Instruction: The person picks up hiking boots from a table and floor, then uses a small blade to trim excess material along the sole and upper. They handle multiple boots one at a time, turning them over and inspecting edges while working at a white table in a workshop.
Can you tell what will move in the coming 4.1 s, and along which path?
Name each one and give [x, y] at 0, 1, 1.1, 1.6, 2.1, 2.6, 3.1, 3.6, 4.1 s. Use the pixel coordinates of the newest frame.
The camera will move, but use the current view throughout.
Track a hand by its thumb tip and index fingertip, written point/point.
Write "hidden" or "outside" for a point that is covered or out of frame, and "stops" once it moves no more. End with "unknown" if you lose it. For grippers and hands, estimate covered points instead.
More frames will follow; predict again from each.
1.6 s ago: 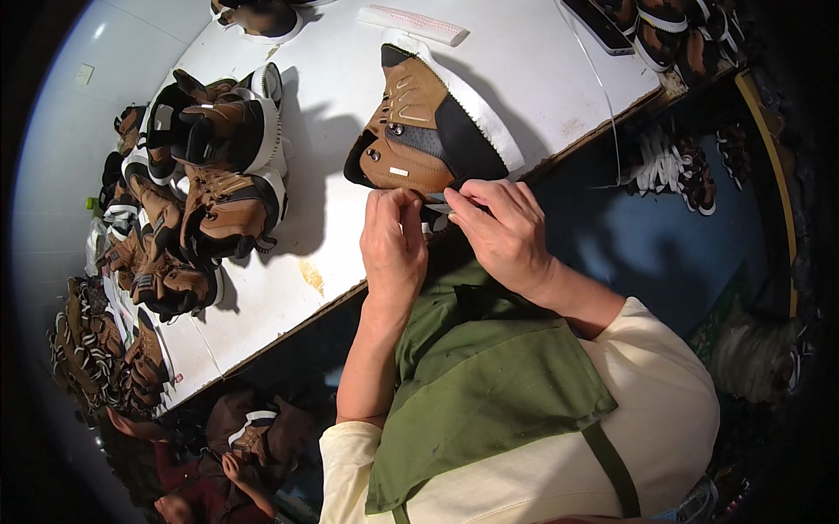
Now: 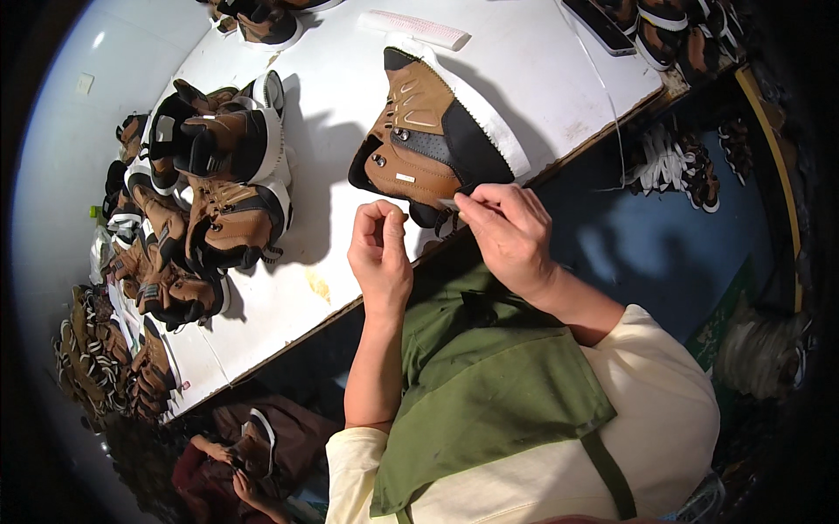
brown hiking boot with white sole: [437, 136] [437, 136] [437, 136] [437, 136] [437, 136] [430, 139] [428, 106] [451, 130] [443, 150]
small metal thread snips: [450, 204] [445, 206] [442, 205] [440, 205] [458, 192] [513, 127] [579, 49] [585, 78] [589, 103]
left hand: [397, 211]/[399, 213] [422, 212]/[418, 203] [420, 211]/[417, 205] [421, 212]/[418, 206] [431, 236]/[431, 231] [444, 241]/[418, 210] [389, 163]/[353, 106] [385, 175]/[382, 109] [417, 159]/[397, 128]
right hand: [472, 214]/[465, 198] [467, 218]/[459, 195] [466, 217]/[457, 197] [467, 216]/[454, 198] [475, 199]/[471, 178] [503, 156]/[504, 143] [548, 54]/[526, 46] [575, 64]/[530, 55] [572, 105]/[548, 107]

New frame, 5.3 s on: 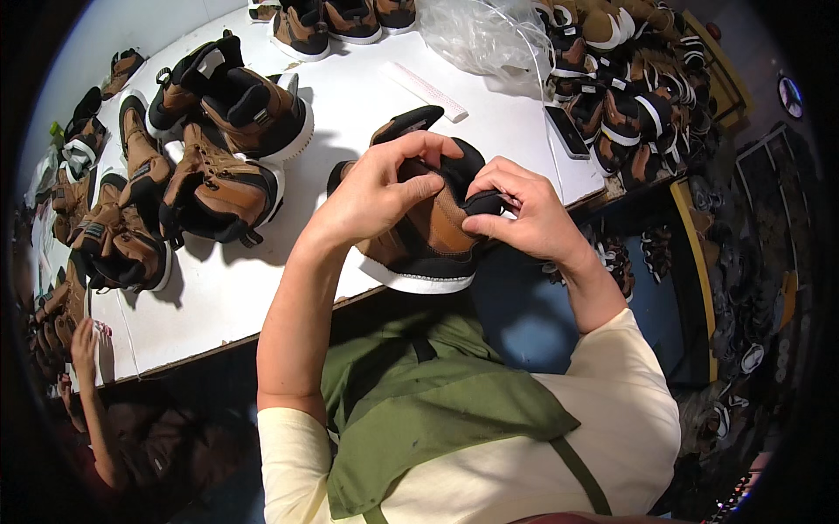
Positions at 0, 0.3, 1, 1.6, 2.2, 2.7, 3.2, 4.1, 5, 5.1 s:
brown hiking boot with white sole: [413, 216] [417, 214] [419, 199] [428, 191] [431, 188] [429, 190] [430, 203] [428, 215] stops
small metal thread snips: [509, 203] [512, 195] [531, 175] [560, 190] [566, 186] [562, 185] [557, 223] hidden hidden hidden
left hand: [445, 184]/[454, 158] [444, 185]/[455, 160] [382, 183]/[386, 168] [353, 245]/[349, 233] [422, 241]/[428, 226] [420, 238]/[424, 226] [417, 231]/[415, 218] [423, 253]/[418, 231] stops
right hand: [469, 226]/[472, 197] [475, 208]/[475, 194] [487, 184]/[485, 184] [516, 189]/[513, 186] [522, 179]/[515, 176] [521, 181]/[516, 182] [526, 223]/[522, 221] [508, 247]/[501, 207] stops

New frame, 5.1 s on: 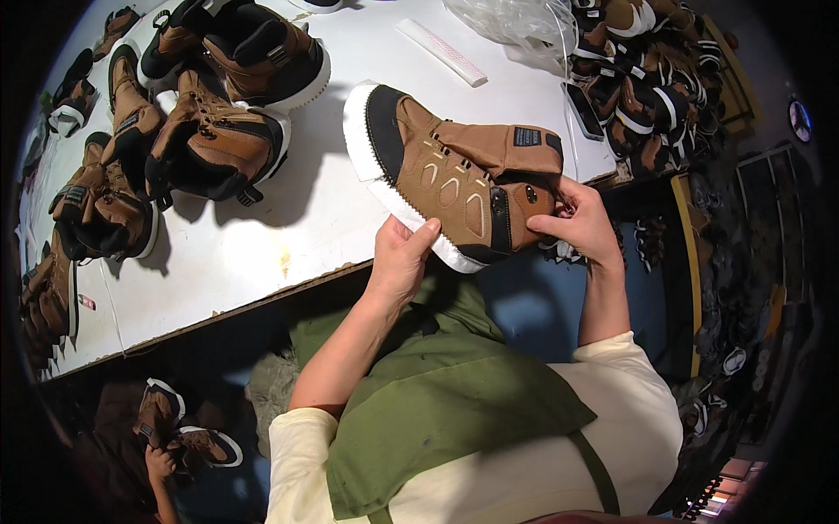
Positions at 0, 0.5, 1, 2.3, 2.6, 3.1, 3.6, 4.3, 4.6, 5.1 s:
brown hiking boot with white sole: [454, 178] [456, 177] [458, 178] [451, 185] [444, 189] [444, 192] stops
small metal thread snips: hidden hidden hidden [535, 239] [514, 248] [515, 252] [476, 217] [422, 172] stops
left hand: [436, 218]/[434, 194] [438, 218]/[435, 194] [439, 219]/[438, 196] [405, 191]/[406, 182] [375, 188]/[358, 168] [405, 186]/[402, 175] [406, 186]/[403, 178] stops
right hand: [530, 222]/[525, 179] [531, 222]/[526, 178] [533, 224]/[528, 183] [503, 253]/[512, 228] [484, 259]/[496, 236] [487, 263]/[493, 234] [502, 161]/[478, 141] [438, 167]/[443, 159] [442, 163]/[441, 159] [434, 168]/[439, 165]

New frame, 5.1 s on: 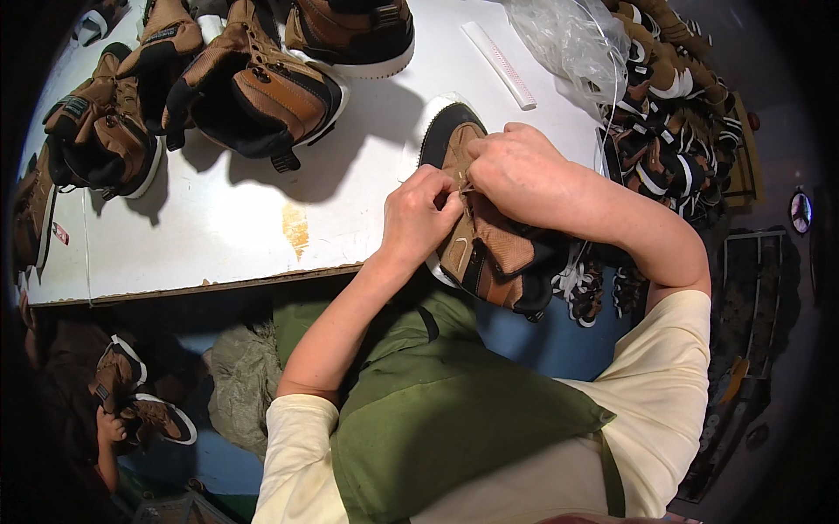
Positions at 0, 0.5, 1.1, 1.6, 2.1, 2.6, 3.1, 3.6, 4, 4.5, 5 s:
small metal thread snips: [468, 189] hidden hidden hidden [515, 124] [486, 151] [477, 151] [472, 157] [477, 165] [478, 181] [479, 181]
left hand: [451, 194]/[447, 188] [453, 194]/[450, 190] [455, 194]/[452, 190] [452, 191]/[450, 187] [435, 329]/[424, 326] [449, 186]/[451, 176] [449, 188]/[450, 184] [460, 182]/[449, 180] stops
right hand: [487, 184]/[492, 182] [479, 186]/[482, 182] [487, 181]/[492, 179] [495, 176]/[498, 170] [526, 139]/[511, 125] [496, 161]/[488, 147] [491, 160]/[481, 144] [488, 168]/[479, 148] [495, 172]/[488, 158] [494, 181]/[506, 173] [499, 180]/[500, 173]

